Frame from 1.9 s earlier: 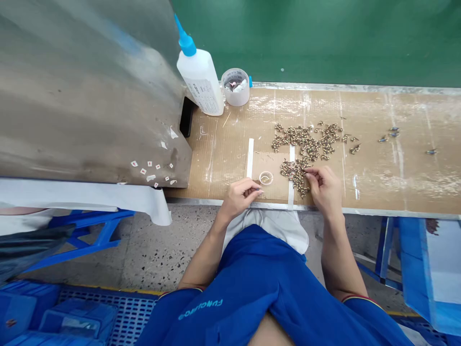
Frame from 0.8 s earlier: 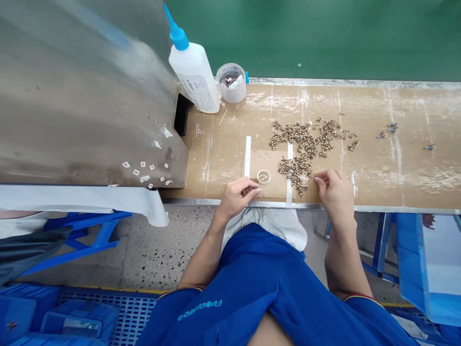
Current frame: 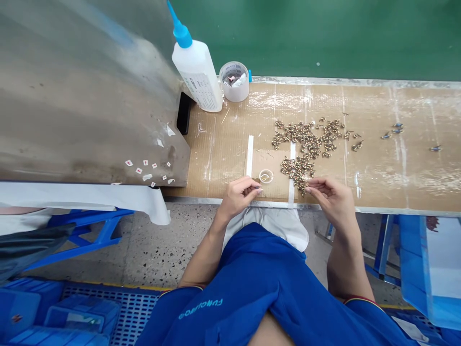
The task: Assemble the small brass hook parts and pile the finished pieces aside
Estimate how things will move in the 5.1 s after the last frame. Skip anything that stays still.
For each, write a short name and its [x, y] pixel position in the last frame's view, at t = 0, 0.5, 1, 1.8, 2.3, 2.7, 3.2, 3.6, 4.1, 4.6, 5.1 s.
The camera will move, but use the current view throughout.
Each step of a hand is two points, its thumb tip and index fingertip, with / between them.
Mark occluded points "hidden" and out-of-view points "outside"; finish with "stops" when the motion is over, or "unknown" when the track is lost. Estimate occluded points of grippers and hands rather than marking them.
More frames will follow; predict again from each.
small blue-gray lure body: [260, 186] [263, 198] [268, 197] [267, 197] [268, 196] [268, 196] [269, 197] [267, 197] stops
small brass hook part: [306, 185] [288, 193] [274, 191] [271, 191] [272, 192] [271, 192] [271, 193] [269, 194] stops
left hand: [263, 188]/[261, 191] [266, 198]/[263, 200] [269, 197]/[260, 203] [267, 197]/[259, 203] [266, 198]/[260, 203] [266, 197]/[260, 202] [271, 198]/[260, 204] [269, 197]/[260, 204] [270, 200]/[260, 204] [268, 199]/[259, 205] [270, 200]/[265, 200]
right hand: [305, 186]/[306, 185] [287, 195]/[286, 195] [273, 192]/[271, 192] [270, 192]/[267, 190] [270, 194]/[271, 191] [271, 193]/[270, 192] [270, 193]/[270, 193] [269, 195]/[267, 195] [267, 198]/[268, 202] [266, 199]/[268, 204] [268, 196]/[268, 197]

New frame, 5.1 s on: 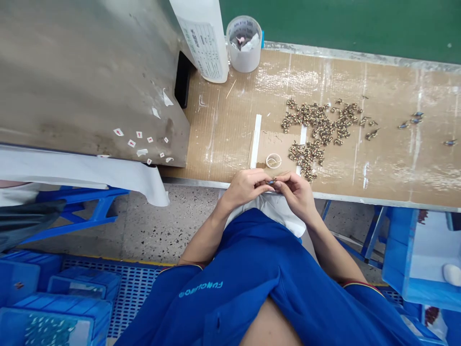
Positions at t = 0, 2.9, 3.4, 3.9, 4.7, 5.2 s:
assembled blue and brass piece: [450, 142] [418, 118] hidden hidden hidden hidden
right hand: [275, 182]/[274, 183] [429, 105]/[424, 101] [448, 143]/[424, 138] [435, 147]/[419, 151] [365, 160]/[355, 157] [280, 166]/[279, 160]

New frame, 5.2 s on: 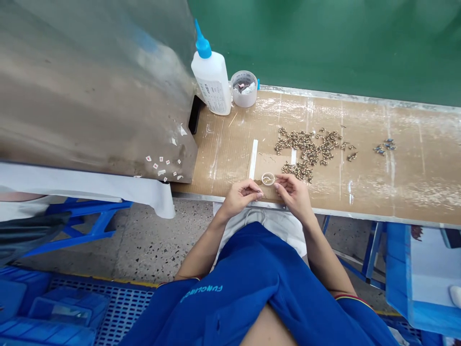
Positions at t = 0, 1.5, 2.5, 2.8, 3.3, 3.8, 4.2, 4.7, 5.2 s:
small brass hook part: hidden hidden hidden hidden hidden hidden [303, 183] [294, 190] [272, 192]
right hand: [274, 183]/[273, 178] [280, 176]/[275, 181] [274, 184]/[268, 189] [273, 185]/[268, 189] [279, 178]/[274, 174] [316, 190]/[308, 189] [308, 189]/[302, 190] [296, 191]/[293, 189] [272, 194]/[271, 193]

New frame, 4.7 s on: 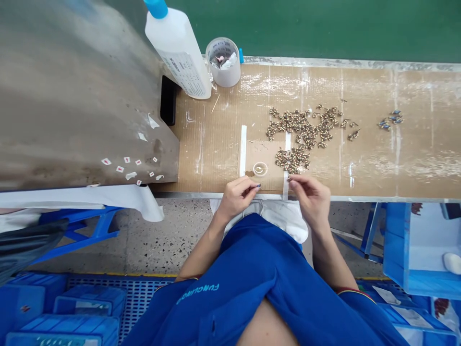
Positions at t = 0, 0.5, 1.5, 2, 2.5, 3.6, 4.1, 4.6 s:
small brass hook part: [290, 179] [266, 183] [262, 189] [264, 187] [264, 190] [256, 182] [254, 179] [258, 184]
right hand: [292, 180]/[289, 178] [266, 185]/[265, 184] [261, 190]/[266, 197] [265, 186]/[263, 188] [264, 188]/[265, 194] [254, 184]/[256, 185] [249, 181]/[256, 180] [257, 185]/[260, 187]

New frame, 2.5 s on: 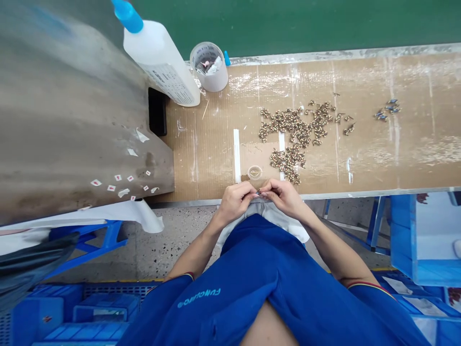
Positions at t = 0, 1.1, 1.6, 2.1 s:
small blue-purple lure body: [258, 193] [250, 187] [249, 183] [253, 189]
small brass hook part: [261, 193] [252, 186] [250, 182] [254, 188]
right hand: [260, 192]/[262, 197] [251, 187]/[253, 188] [245, 185]/[253, 183] [254, 189]/[256, 190]

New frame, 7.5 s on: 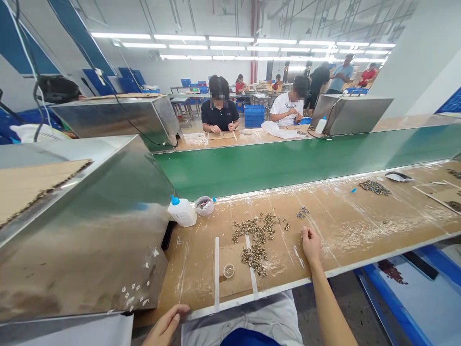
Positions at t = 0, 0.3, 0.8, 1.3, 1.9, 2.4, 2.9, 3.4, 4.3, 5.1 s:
thin glue applicator stick: [228, 270] [228, 270] [228, 270] [228, 270] [228, 270] [228, 270] [228, 270] [228, 270] [232, 271] [238, 279]
small dark lure body: hidden hidden hidden hidden hidden [201, 261] [214, 273] [222, 280] [230, 285] [236, 286]
left hand: [189, 304]/[190, 305] [201, 267]/[201, 260] [189, 237]/[170, 236] [188, 236]/[182, 226] [191, 247]/[190, 242] [201, 259]/[202, 256] [215, 274]/[216, 273] [221, 281]/[224, 283] [230, 286]/[233, 291] [238, 289]/[237, 292]
right hand: [303, 225]/[303, 236] [302, 227]/[302, 236] [302, 227]/[303, 236] [303, 227]/[303, 236] [302, 229]/[304, 239] [302, 231]/[303, 239] [287, 239]/[291, 248] [230, 274]/[232, 271] [234, 270]/[230, 275] [243, 276]/[242, 278]

